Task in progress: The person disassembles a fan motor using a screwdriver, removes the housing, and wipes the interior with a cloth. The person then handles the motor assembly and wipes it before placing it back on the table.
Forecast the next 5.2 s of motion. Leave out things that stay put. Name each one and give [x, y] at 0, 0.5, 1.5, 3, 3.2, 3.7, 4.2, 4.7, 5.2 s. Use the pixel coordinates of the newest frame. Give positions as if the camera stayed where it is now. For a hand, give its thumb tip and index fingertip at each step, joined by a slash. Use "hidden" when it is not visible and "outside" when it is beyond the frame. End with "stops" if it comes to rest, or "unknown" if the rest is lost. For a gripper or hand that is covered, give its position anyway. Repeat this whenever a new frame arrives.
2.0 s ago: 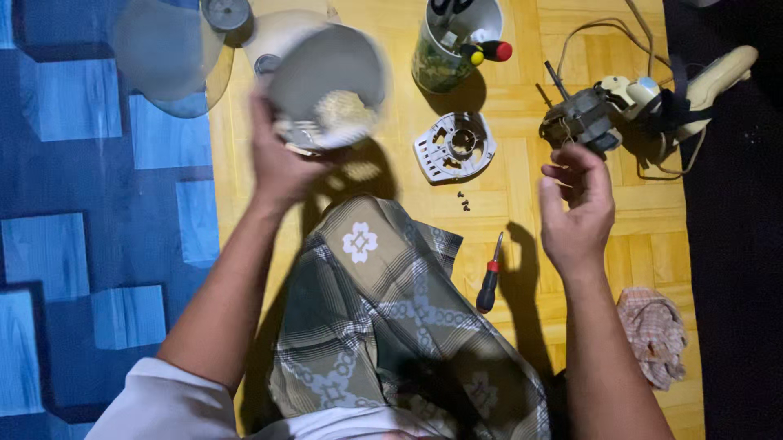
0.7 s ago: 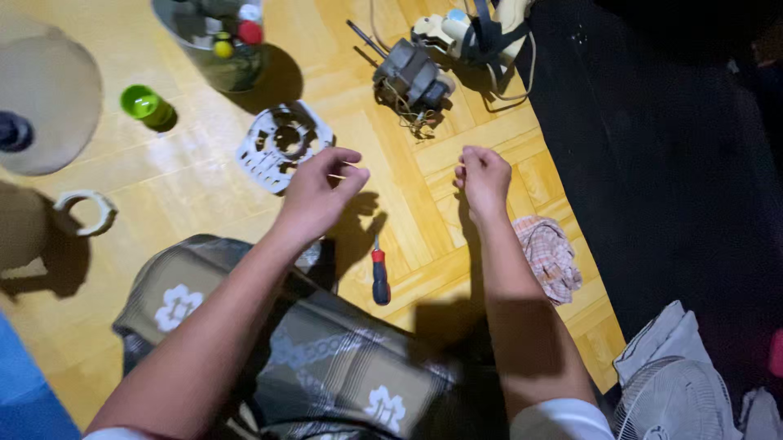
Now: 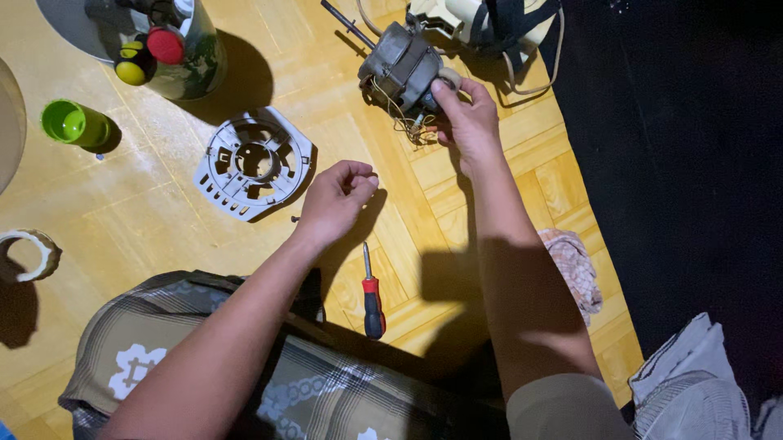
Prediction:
fan motor assembly with cream stand and cord: [434, 39] [454, 58] [443, 64] [456, 233] [459, 232] [461, 231] [462, 219] [481, 216] [493, 256]
left hand: [373, 183]/[369, 177] [372, 181]/[368, 174] [376, 189]/[369, 179] [436, 218]/[398, 161] [434, 207]/[394, 162] [417, 190]/[386, 154] [408, 193]/[392, 147] [442, 192]/[459, 172] [455, 215]/[467, 193]
right hand: [437, 87]/[450, 84] [439, 115]/[445, 114] [464, 90]/[479, 35] [444, 271]/[425, 244] [441, 268]/[418, 244] [446, 260]/[428, 245] [451, 249]/[433, 228] [456, 254]/[439, 216] [494, 265]/[493, 217]

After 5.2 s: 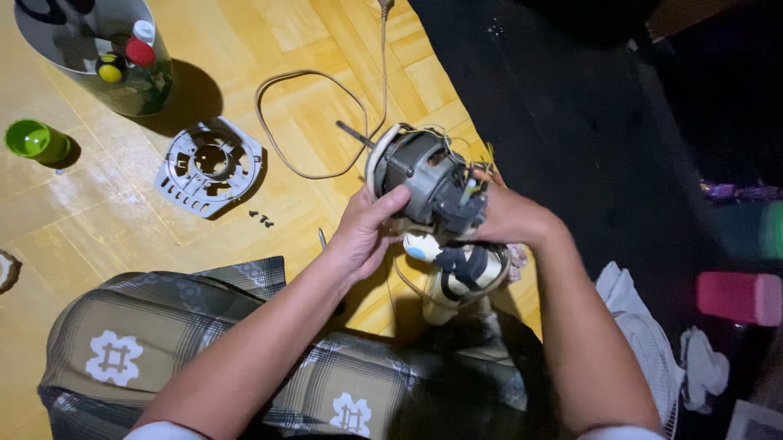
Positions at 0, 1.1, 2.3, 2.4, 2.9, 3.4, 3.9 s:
fan motor assembly with cream stand and cord: [438, 224] [434, 219] [413, 195] [415, 193] [445, 207] [432, 204] [439, 215]
pink checkered cloth: [515, 259] [515, 259] [532, 196] [522, 177] [505, 202] [528, 172] [541, 139]
left hand: [402, 192]/[411, 176] [403, 194]/[408, 184] [361, 141]/[391, 152] [368, 141]/[400, 155] [425, 198]/[416, 154] [422, 189]/[416, 141] [412, 195]/[434, 168]
right hand: [443, 237]/[438, 198] [481, 95]/[475, 95] [527, 190]/[533, 176] [509, 190]/[517, 159] [489, 199]/[488, 178] [468, 195]/[486, 153] [549, 141]/[552, 109]

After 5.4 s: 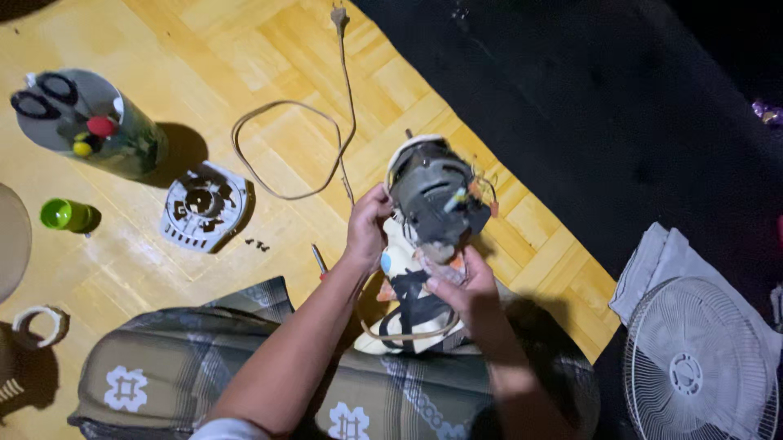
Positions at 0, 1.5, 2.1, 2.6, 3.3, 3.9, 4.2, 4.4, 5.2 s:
fan motor assembly with cream stand and cord: [418, 244] [375, 229] [378, 238] [371, 222] [373, 219] [386, 229] [389, 227] [387, 226] [389, 214]
pink checkered cloth: [443, 265] [376, 151] [365, 181] [435, 107] [474, 212] [431, 194] stops
left hand: [389, 206]/[409, 186] [376, 218]/[398, 209] [393, 224]/[393, 204] [371, 238]/[397, 201] [362, 241]/[392, 197] [395, 244]/[403, 216] [400, 241]/[405, 223] [403, 236]/[405, 219] [415, 213]/[351, 197]
right hand: [433, 283]/[435, 245] [424, 187]/[418, 162] [396, 215]/[383, 188] [448, 122]/[464, 103] [473, 192]/[490, 173] [386, 210]/[383, 221] [392, 213]/[383, 218] [397, 202]/[390, 210] [413, 251]/[437, 201]

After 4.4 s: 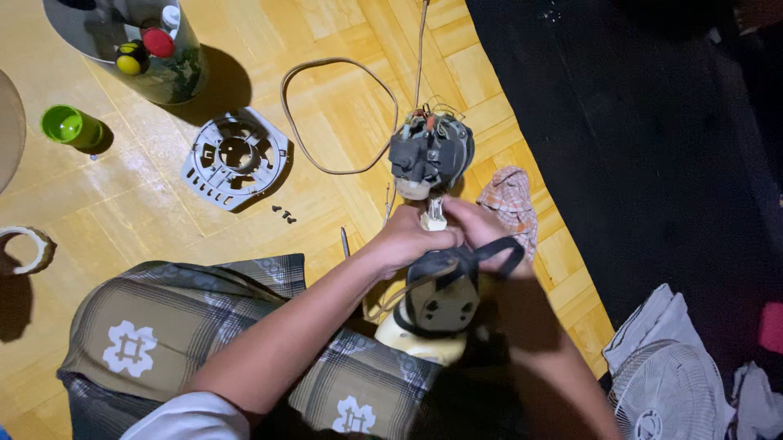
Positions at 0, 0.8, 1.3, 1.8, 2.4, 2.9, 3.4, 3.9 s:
fan motor assembly with cream stand and cord: [432, 220] [435, 207] [456, 211] [458, 211] [468, 207] [448, 197] [452, 203] [458, 207]
left hand: [457, 238]/[455, 218] [461, 212]/[394, 178] [439, 200]/[426, 197] [429, 200]/[429, 187] [450, 191]/[438, 176] [453, 192]/[432, 178] [472, 201]/[446, 183] [476, 208]/[455, 186]
right hand: [446, 197]/[433, 202] [457, 254]/[487, 206] [492, 241]/[484, 212] [497, 246]/[482, 220] [525, 256]/[502, 212] [471, 227]/[477, 195] [479, 200]/[453, 200] [486, 196]/[463, 196]

